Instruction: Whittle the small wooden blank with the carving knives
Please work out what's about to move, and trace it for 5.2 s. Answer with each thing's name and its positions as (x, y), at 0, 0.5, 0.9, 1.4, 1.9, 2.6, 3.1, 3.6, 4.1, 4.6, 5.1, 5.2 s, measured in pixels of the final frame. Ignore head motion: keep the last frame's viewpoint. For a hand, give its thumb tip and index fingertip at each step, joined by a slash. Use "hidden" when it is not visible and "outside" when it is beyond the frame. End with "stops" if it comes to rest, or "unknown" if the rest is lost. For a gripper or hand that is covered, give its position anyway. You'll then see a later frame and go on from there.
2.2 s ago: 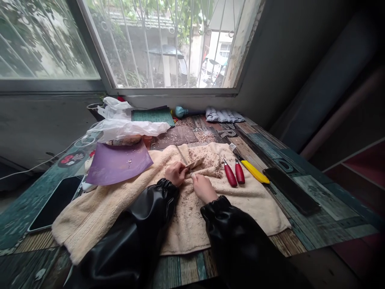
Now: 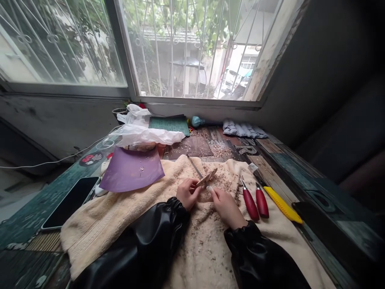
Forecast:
small flat wooden blank: (207, 177) (213, 178) (210, 177) (210, 177) (210, 179) (210, 179) (212, 185) (215, 183) (213, 183) (209, 179) stops
thin hacksaw blade: (199, 173) (206, 166) (197, 170) (196, 172) (196, 170) (196, 167) (212, 160) (207, 155) (206, 154) (202, 158) (195, 161) (195, 161)
left hand: (202, 188)/(200, 186) (204, 189)/(204, 186) (204, 188)/(205, 188) (206, 190)/(206, 191) (206, 191)/(205, 193) (208, 192)/(205, 194) (210, 199)/(203, 189) (210, 200)/(203, 183) (209, 199)/(202, 182) (207, 195)/(199, 180) stops
right hand: (213, 191)/(212, 199) (222, 193)/(221, 202) (216, 198)/(215, 203) (216, 198)/(214, 201) (217, 198)/(215, 198) (218, 197)/(216, 196) (226, 193)/(225, 193) (224, 194)/(223, 198) (224, 195)/(221, 197) (223, 196)/(219, 196) (221, 199)/(217, 200) (220, 199)/(217, 200)

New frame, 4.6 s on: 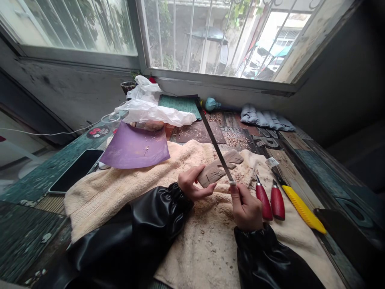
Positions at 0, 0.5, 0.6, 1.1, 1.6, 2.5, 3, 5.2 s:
small flat wooden blank: (220, 168) (219, 166) (219, 166) (219, 167) (219, 167) (222, 172) (225, 174) hidden
thin hacksaw blade: (214, 143) (205, 146) (205, 146) (204, 147) (203, 148) (198, 153) (200, 152) hidden
left hand: (215, 185)/(207, 167) (213, 184)/(206, 167) (213, 183)/(206, 167) (212, 183)/(206, 168) (213, 183)/(207, 170) (216, 188)/(210, 173) (217, 188)/(214, 177) (235, 204)/(244, 182)
right hand: (234, 189)/(228, 188) (231, 191)/(225, 192) (230, 191)/(225, 192) (229, 191)/(224, 190) (229, 191)/(224, 191) (225, 191)/(222, 196) (223, 191)/(220, 197) unknown

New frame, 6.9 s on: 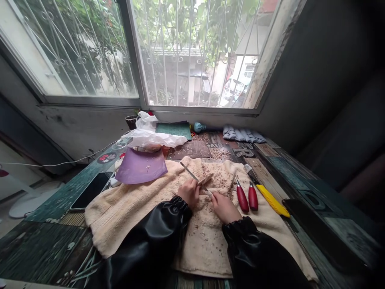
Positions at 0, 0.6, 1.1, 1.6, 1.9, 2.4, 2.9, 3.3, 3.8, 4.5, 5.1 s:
small flat wooden blank: (205, 180) (206, 184) (202, 180) (207, 184) (205, 183) (208, 187) (209, 188) (211, 189) (209, 187) (206, 185) (205, 184)
thin hacksaw blade: (196, 178) (195, 177) (202, 187) (205, 193) (197, 182) (199, 184) (196, 179) (202, 185) (199, 182) (198, 184) (202, 193)
right hand: (213, 197)/(212, 202) (208, 197)/(208, 203) (223, 212)/(221, 220) (222, 217)/(221, 225) (212, 204)/(211, 209) (212, 204)/(211, 211) (209, 201)/(207, 207) (212, 207)/(210, 213) (212, 205)/(211, 212) (209, 207)/(207, 213) (213, 216)/(210, 224)

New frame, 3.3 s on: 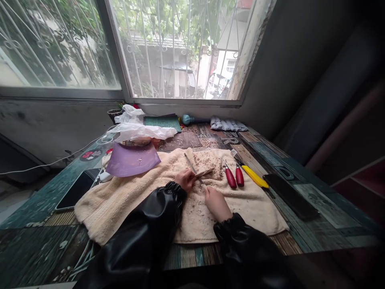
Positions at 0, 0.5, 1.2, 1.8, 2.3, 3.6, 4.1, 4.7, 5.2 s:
small flat wooden blank: (203, 173) (202, 172) (198, 171) (198, 170) (196, 169) (202, 173) (202, 174) (197, 171) (197, 173)
thin hacksaw blade: (195, 171) (192, 169) (191, 171) (195, 177) (195, 179) (193, 171) (193, 173) stops
left hand: (194, 179)/(194, 178) (193, 177)/(193, 177) (191, 176)/(190, 176) (189, 175)/(188, 175) (189, 174)/(188, 174) (193, 179)/(193, 178) (193, 180)/(193, 179) (185, 175)/(188, 175) (183, 178)/(185, 181)
right hand: (205, 189)/(204, 195) (205, 187)/(204, 194) (203, 188)/(201, 195) (207, 196)/(205, 204) (207, 198)/(204, 205) (204, 188)/(203, 195) (206, 189)/(204, 196) (207, 194)/(206, 202) (208, 195)/(206, 204)

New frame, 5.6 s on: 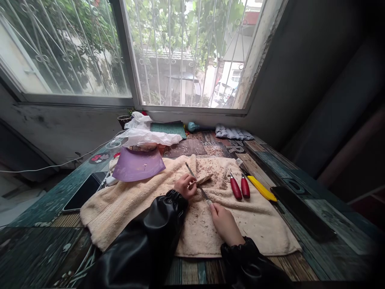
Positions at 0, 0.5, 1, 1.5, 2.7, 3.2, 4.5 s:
right hand: (212, 205)/(210, 213) (215, 209)/(211, 207) (215, 210)/(212, 207) (209, 201)/(207, 198) (212, 206)/(208, 203) (209, 202)/(206, 199) (214, 211)/(210, 207)

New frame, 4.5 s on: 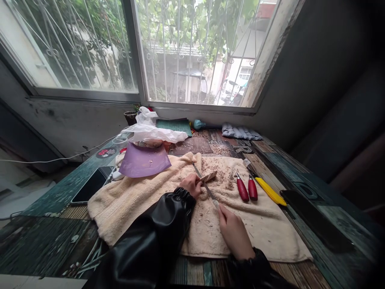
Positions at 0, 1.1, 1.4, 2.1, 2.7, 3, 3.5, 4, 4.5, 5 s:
thin hacksaw blade: (205, 184) (201, 177) (205, 185) (206, 185) (206, 186) (201, 179) (199, 176) (203, 181) (206, 188) (201, 178)
right hand: (220, 211)/(216, 207) (214, 202)/(211, 199) (222, 213)/(218, 209) (222, 212)/(217, 210) (222, 214)/(219, 210) (213, 200)/(209, 198) (213, 198)/(209, 200) (218, 206)/(214, 205) (227, 223)/(224, 210) (213, 200)/(211, 193)

